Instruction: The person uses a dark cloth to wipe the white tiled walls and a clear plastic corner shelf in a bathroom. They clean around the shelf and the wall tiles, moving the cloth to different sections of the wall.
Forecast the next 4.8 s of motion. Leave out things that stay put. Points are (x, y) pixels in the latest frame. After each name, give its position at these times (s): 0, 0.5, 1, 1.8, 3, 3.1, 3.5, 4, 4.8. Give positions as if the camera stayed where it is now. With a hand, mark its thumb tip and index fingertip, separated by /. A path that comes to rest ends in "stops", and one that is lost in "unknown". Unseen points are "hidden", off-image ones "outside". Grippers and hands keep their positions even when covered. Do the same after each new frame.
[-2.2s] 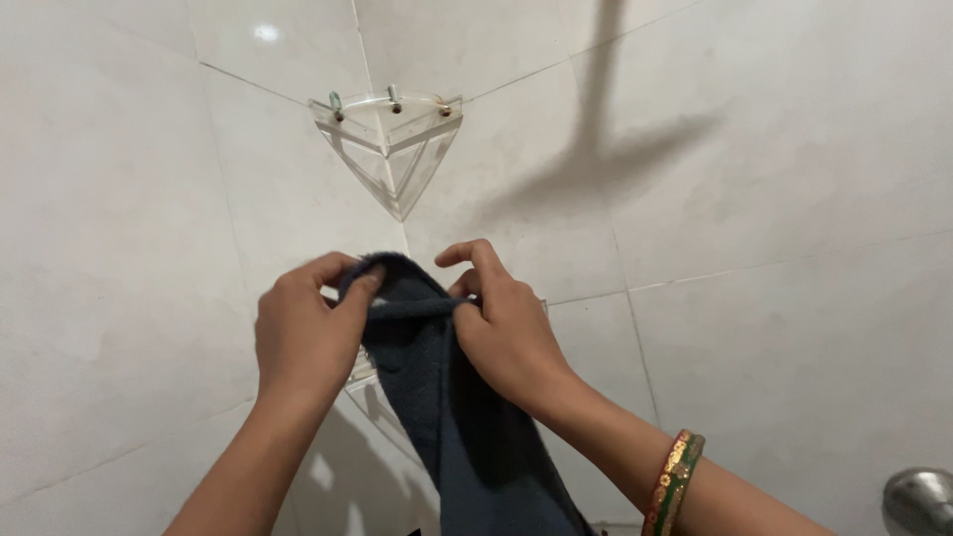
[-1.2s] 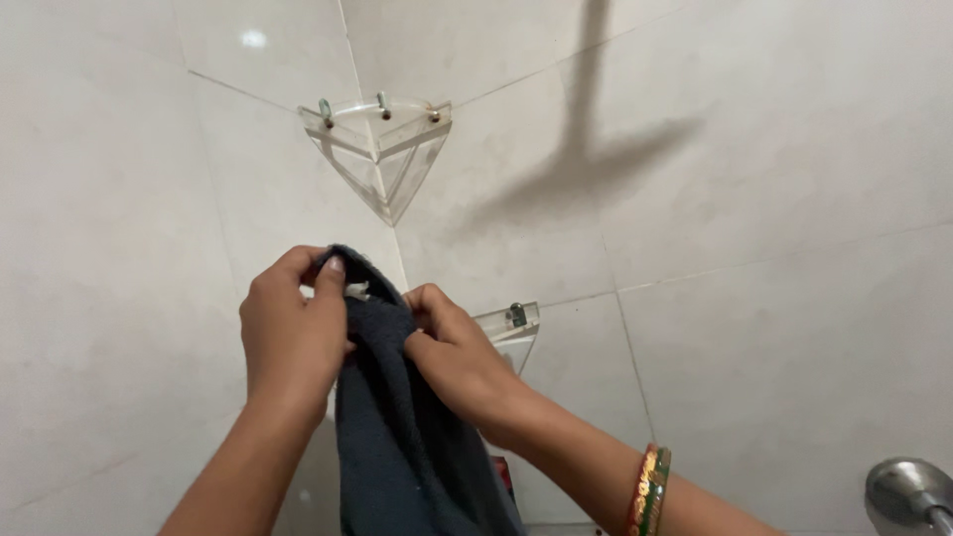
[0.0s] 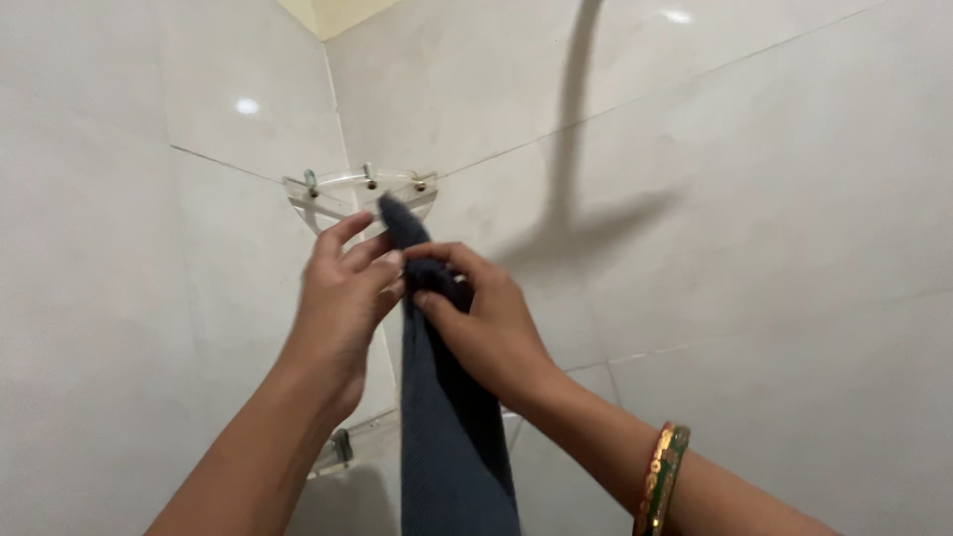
dark blue cloth: (450, 402) (443, 381) (433, 324) (424, 315) (483, 359) (480, 357) (487, 339) (439, 349) (453, 364)
left hand: (391, 260)/(372, 223) (412, 268)/(392, 210) (369, 231)/(350, 185) (333, 271)/(329, 217) (366, 252)/(363, 227) (368, 249)/(364, 225) (370, 256)/(365, 235) (330, 269)/(324, 238) (333, 286)/(326, 244)
right hand: (423, 301)/(413, 262) (404, 257)/(402, 227) (378, 225)/(376, 174) (383, 227)/(364, 187) (359, 202)/(371, 206) (354, 204)/(369, 208) (336, 205)/(355, 207) (332, 209)/(344, 220) (324, 208)/(355, 208)

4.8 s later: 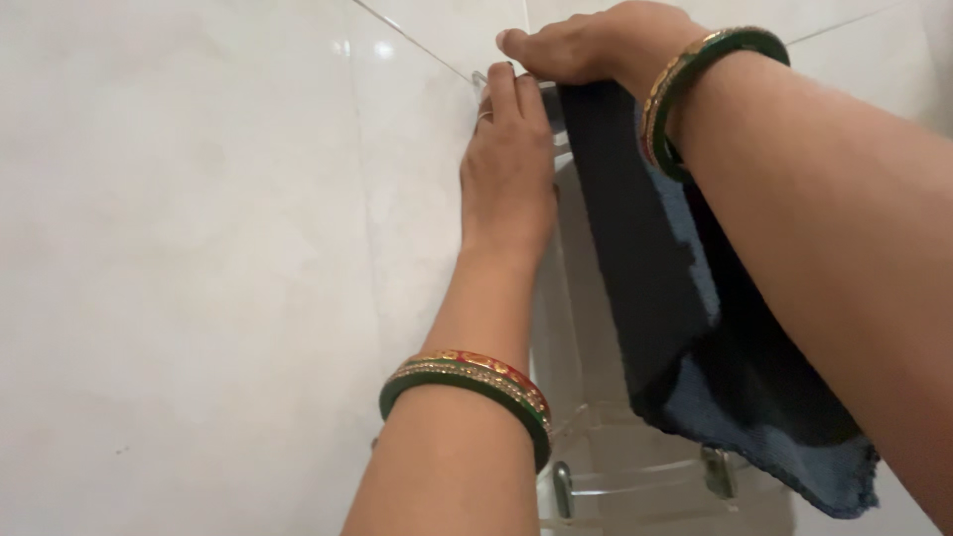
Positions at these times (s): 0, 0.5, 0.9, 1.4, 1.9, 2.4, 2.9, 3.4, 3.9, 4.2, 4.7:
dark blue cloth: (707, 298) (721, 294) (724, 297) (697, 272) (695, 266) (696, 271) (709, 265) (705, 262) (720, 214) (740, 204) (685, 244)
left hand: (524, 163)/(520, 81) (542, 178)/(535, 78) (528, 167)/(518, 68) (514, 144)/(511, 39) (523, 155)/(517, 40) (527, 158)/(513, 43) (523, 148)/(519, 47) (528, 149)/(515, 37) (517, 167)/(517, 64) (517, 148)/(519, 40) (531, 139)/(504, 1)
right hand: (506, 35)/(540, 53) (532, 41)/(567, 55) (545, 27)/(576, 46) (520, 14)/(545, 44) (520, 34)/(534, 56) (512, 39)/(521, 50) (534, 46)/(532, 41) (523, 28)/(523, 46) outside outside outside

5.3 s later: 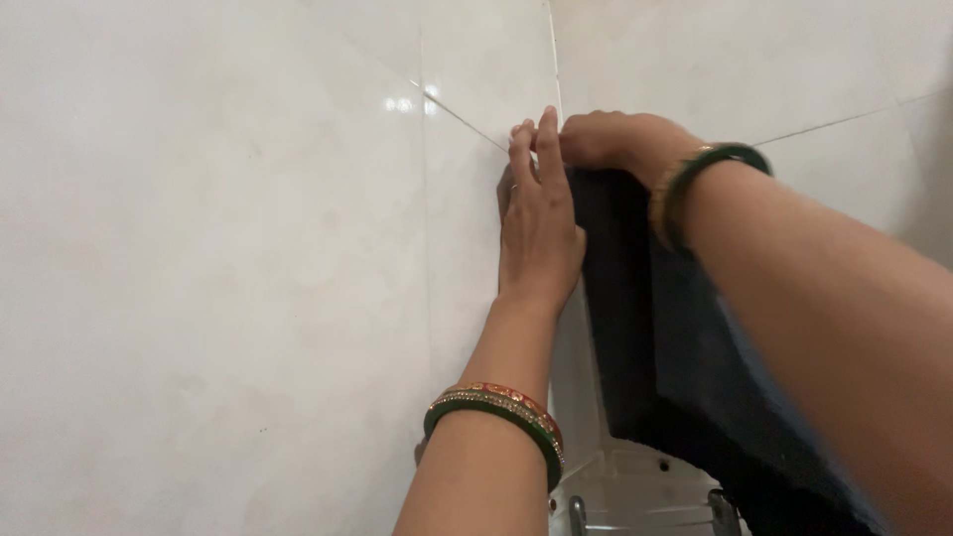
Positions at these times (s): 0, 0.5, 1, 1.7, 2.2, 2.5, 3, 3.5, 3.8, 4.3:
dark blue cloth: (692, 350) (680, 337) (777, 336) (772, 366) (751, 367) (730, 356) (699, 344) (689, 348) (687, 357) (666, 346)
left hand: (556, 225)/(549, 114) (528, 229)/(514, 124) (511, 253)/(502, 142) (524, 259)/(520, 147) (532, 261)/(502, 144) (533, 257)/(503, 144) (529, 249)/(506, 144) (530, 252)/(509, 143) (533, 250)/(510, 142) (533, 251)/(506, 149)
right hand: (530, 143)/(550, 156) (598, 94)/(583, 110) (765, 68)/(761, 80) (648, 146)/(637, 134) (642, 165)/(623, 156) (632, 143)/(615, 131) (554, 167)/(547, 155) (554, 166)/(546, 159) (552, 163)/(549, 163) (539, 157)/(539, 159)

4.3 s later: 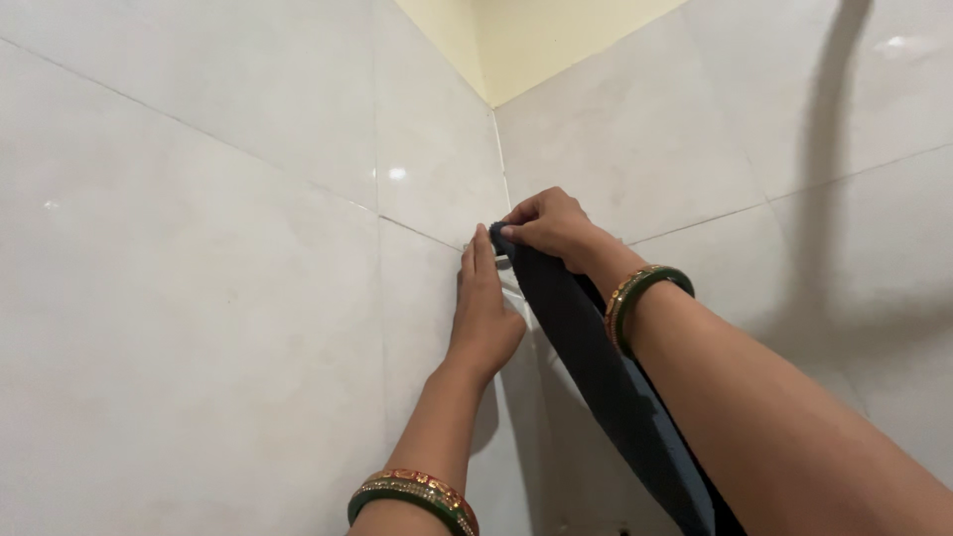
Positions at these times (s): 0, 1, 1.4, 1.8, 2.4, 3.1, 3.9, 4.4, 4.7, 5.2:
dark blue cloth: (618, 395) (694, 407) (694, 405) (696, 403) (699, 402) (708, 386) (691, 399) (695, 404) (674, 377) (629, 395)
left hand: (501, 311)/(478, 227) (496, 314)/(478, 229) (501, 313)/(479, 229) (488, 270)/(499, 229) (489, 266)/(502, 235) (478, 279)/(498, 251) (477, 277)/(497, 247) (474, 280)/(496, 247) (483, 270)/(502, 244) (484, 272)/(500, 247)
right hand: (507, 231)/(508, 232) (582, 248)/(570, 248) (583, 250)/(574, 256) (582, 247)/(572, 256) (568, 245)/(560, 242) (615, 239)/(599, 236) (593, 250)/(576, 251) (595, 246)/(581, 233) (610, 147)/(653, 145) (527, 223)/(527, 240)

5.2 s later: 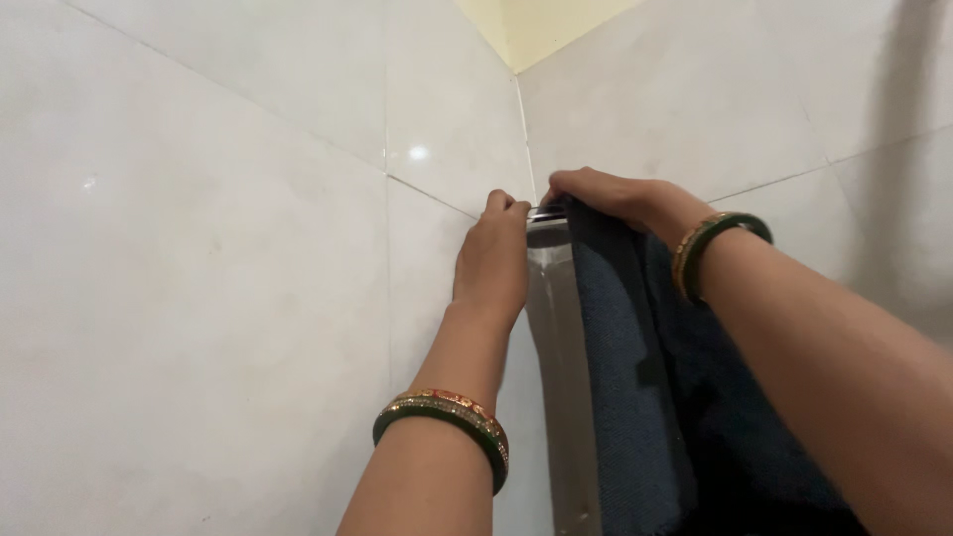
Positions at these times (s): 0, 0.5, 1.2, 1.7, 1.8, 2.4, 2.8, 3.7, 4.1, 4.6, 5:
dark blue cloth: (670, 380) (673, 374) (681, 371) (706, 378) (702, 375) (679, 401) (671, 399) (604, 390) (603, 398) stops
left hand: (504, 246)/(521, 217) (498, 244)/(518, 210) (493, 237)/(511, 205) (495, 246)/(505, 190) (498, 250)/(504, 185) (499, 253)/(498, 164) (496, 273)/(508, 183) (503, 274)/(512, 186) stops
right hand: (550, 189)/(550, 210) (551, 189)/(562, 218) (634, 125)/(638, 161) (611, 243)/(618, 221) (612, 238)/(609, 214) (580, 304)/(570, 248) (595, 280)/(583, 249) (541, 270)/(548, 226) (545, 278)/(578, 211) (509, 303)/(500, 249) (531, 303)/(531, 247)

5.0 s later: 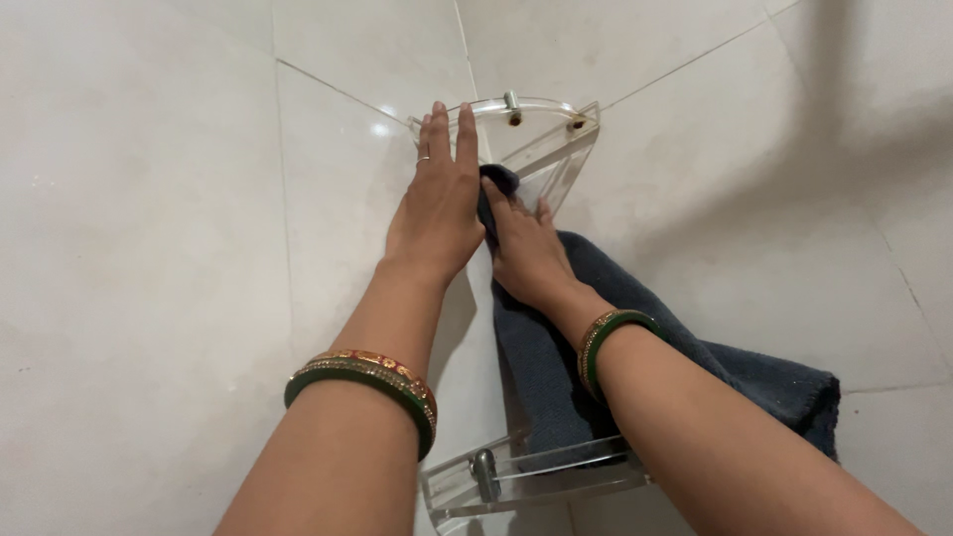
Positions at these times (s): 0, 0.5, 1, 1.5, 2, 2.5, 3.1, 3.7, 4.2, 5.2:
dark blue cloth: (573, 342) (580, 338) (576, 346) (578, 359) (589, 346) (688, 352) (665, 357) (571, 301) (594, 259) (637, 230)
left hand: (459, 206)/(461, 108) (448, 210)/(460, 111) (455, 206)/(465, 111) (451, 216)/(463, 109) (456, 232)/(478, 123) (500, 291)/(516, 286) (459, 330)/(468, 341) (439, 251)/(432, 147) (456, 260)/(412, 146) (458, 239)/(426, 165)
right hand: (496, 240)/(492, 177) (539, 222)/(576, 140) (512, 257)/(503, 184) (514, 255)/(508, 241) (527, 279)/(513, 260) (555, 341)/(523, 341) (545, 364)/(510, 360) (463, 213)/(464, 137) (443, 110)/(430, 130) (435, 180)/(407, 217)

